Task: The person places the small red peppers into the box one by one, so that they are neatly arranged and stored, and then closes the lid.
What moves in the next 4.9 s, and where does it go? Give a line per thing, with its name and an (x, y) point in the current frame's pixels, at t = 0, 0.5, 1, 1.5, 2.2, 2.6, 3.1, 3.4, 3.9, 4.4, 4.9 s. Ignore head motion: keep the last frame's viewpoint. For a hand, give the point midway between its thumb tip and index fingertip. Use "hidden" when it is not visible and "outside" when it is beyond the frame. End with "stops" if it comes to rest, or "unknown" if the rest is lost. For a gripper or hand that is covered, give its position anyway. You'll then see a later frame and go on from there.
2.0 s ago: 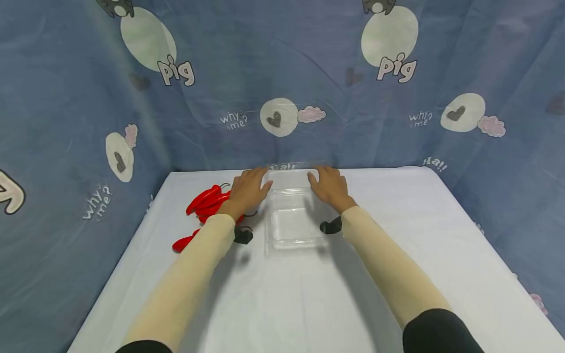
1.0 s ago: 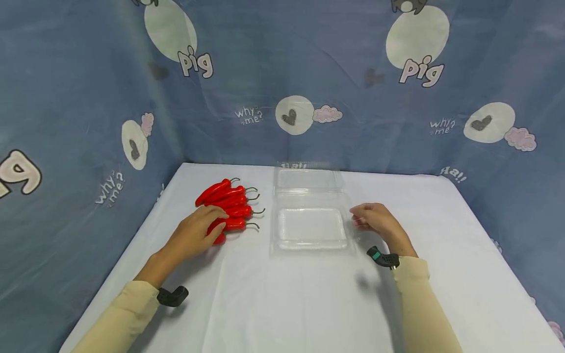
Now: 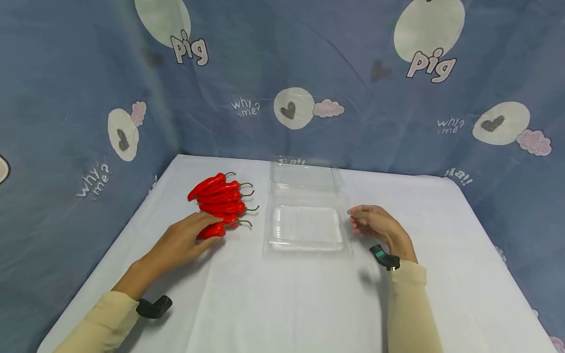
small red pepper: (204, 232) (267, 208) (313, 203) (313, 208) (311, 210) (310, 210) stops
left hand: (212, 232) (272, 208) (315, 205) (316, 211) (316, 212) (316, 210) (310, 208) (298, 208) (272, 208) (243, 212) (227, 221)

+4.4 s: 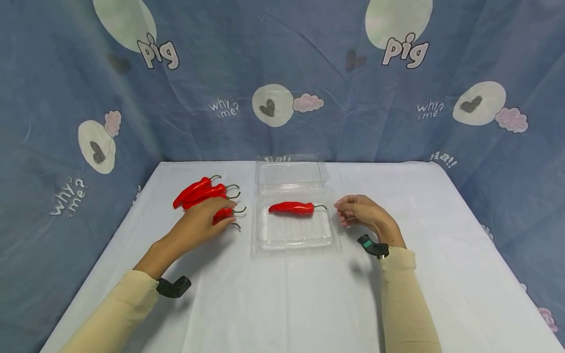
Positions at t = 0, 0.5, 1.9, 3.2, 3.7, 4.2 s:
small red pepper: (203, 225) (203, 225) (206, 226) (202, 219) (206, 213) (223, 212)
left hand: (227, 215) (213, 225) (213, 227) (207, 220) (214, 215) (231, 214)

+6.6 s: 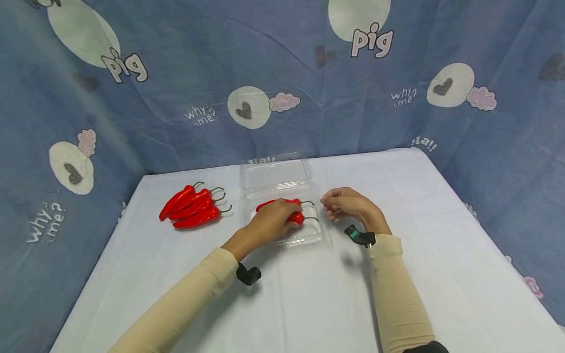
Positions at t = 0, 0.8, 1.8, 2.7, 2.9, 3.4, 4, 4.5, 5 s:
left hand: (290, 219) (291, 220) (286, 217) (262, 209) (256, 208) (235, 204) (215, 207) (207, 209) (208, 216)

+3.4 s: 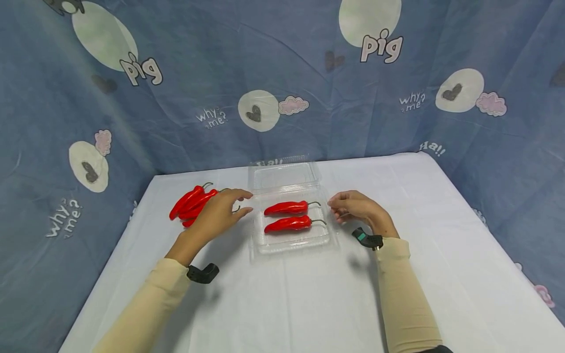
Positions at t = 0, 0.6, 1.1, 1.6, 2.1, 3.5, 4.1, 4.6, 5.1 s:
small red pepper: (202, 219) (202, 219) (208, 216) (209, 218) (210, 219) (218, 216) (234, 215) (257, 219) (281, 225)
left hand: (244, 205) (225, 207) (216, 209) (217, 216) (218, 217) (223, 213) (240, 213) (265, 218) (287, 224)

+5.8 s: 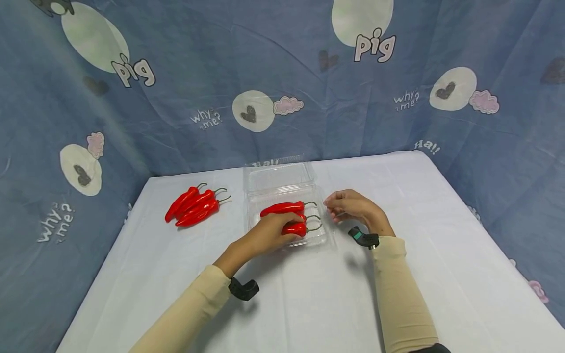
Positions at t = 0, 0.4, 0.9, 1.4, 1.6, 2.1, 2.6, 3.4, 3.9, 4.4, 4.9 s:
left hand: (293, 231) (293, 232) (293, 233) (293, 232) (292, 232) (287, 228) (275, 223) (243, 210) (225, 210) (208, 206) (198, 204)

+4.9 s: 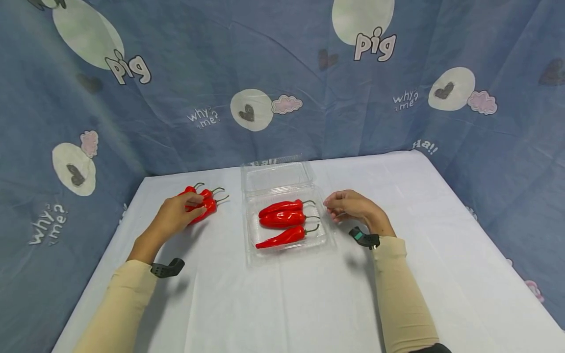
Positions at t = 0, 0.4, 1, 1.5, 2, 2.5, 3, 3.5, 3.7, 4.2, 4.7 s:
small red pepper: (198, 214) (198, 212) (201, 216) (200, 216) (200, 215) (207, 208) (220, 207) (242, 205) (252, 205) (269, 204) (282, 204)
left hand: (196, 204) (198, 206) (203, 214) (202, 215) (201, 212) (208, 206) (221, 206) (244, 205) (254, 206) (271, 204) (282, 204)

